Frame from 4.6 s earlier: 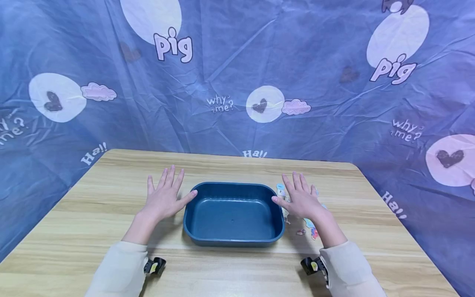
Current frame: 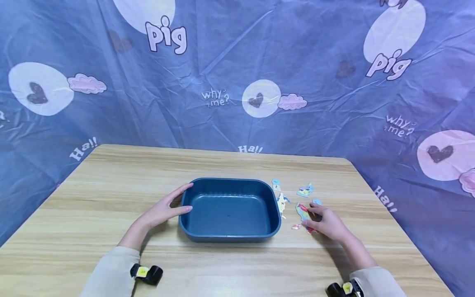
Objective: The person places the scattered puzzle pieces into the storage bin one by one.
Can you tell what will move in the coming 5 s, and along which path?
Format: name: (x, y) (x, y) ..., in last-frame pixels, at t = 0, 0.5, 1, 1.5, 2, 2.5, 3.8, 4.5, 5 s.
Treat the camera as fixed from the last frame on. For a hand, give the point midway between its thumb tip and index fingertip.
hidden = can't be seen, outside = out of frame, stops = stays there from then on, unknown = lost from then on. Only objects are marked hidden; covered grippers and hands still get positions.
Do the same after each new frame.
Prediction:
red and green puzzle piece: (302, 211) (302, 211) (301, 210) (301, 209) (301, 209) (301, 209) (301, 210) (301, 208) (302, 199)
right hand: (311, 217) (310, 217) (312, 215) (312, 216) (314, 215) (314, 215) (314, 214) (314, 211) (316, 202)

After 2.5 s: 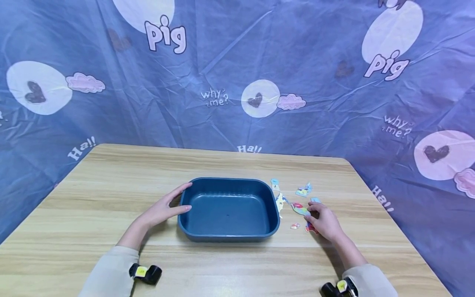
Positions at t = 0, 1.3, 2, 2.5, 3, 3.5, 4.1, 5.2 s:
red and green puzzle piece: (300, 209) (300, 209) (299, 208) (301, 198) (299, 190) (290, 176) (268, 164) (229, 171)
right hand: (313, 215) (312, 213) (313, 211) (314, 202) (311, 192) (302, 178) (280, 167) (238, 174)

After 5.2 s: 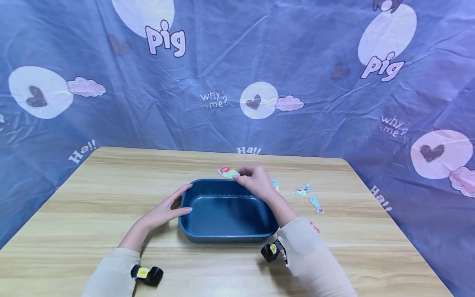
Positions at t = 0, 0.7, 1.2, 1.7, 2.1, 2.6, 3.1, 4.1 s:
red and green puzzle piece: (229, 172) (213, 182) (207, 192) (206, 194) (205, 199) (203, 200) stops
right hand: (238, 175) (223, 185) (216, 193) (215, 196) (214, 201) (211, 202) (211, 202) (209, 198)

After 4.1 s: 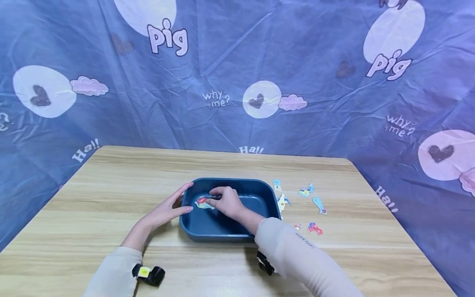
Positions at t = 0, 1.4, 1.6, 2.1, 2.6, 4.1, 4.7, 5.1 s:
right hand: (211, 198) (271, 174) (284, 176) (302, 181) (299, 193) (286, 204) stops

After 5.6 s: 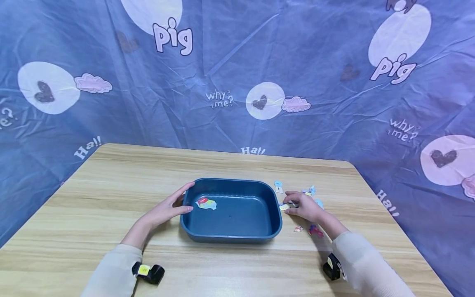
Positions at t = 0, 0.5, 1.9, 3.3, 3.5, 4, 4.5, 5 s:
white and yellow puzzle piece: (286, 206) (287, 205) (289, 198) (290, 182) (288, 180) (277, 175) (262, 176) (248, 180)
right hand: (290, 209) (291, 207) (297, 201) (298, 184) (296, 181) (284, 178) (269, 178) (255, 181)

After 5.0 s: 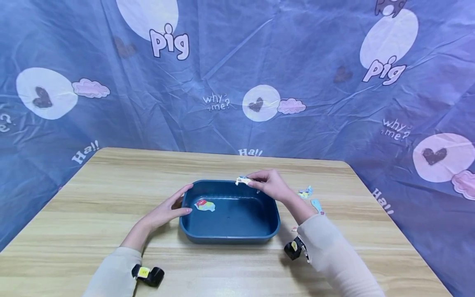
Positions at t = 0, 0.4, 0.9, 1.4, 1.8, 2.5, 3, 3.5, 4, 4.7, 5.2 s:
white and yellow puzzle piece: (245, 181) (236, 188) (230, 196) (228, 196) (228, 200) (227, 201) (228, 202) (228, 203) (228, 203) stops
right hand: (252, 182) (242, 189) (235, 197) (234, 199) (234, 203) (233, 203) (233, 203) (233, 202) (234, 199) (250, 185) (274, 176)

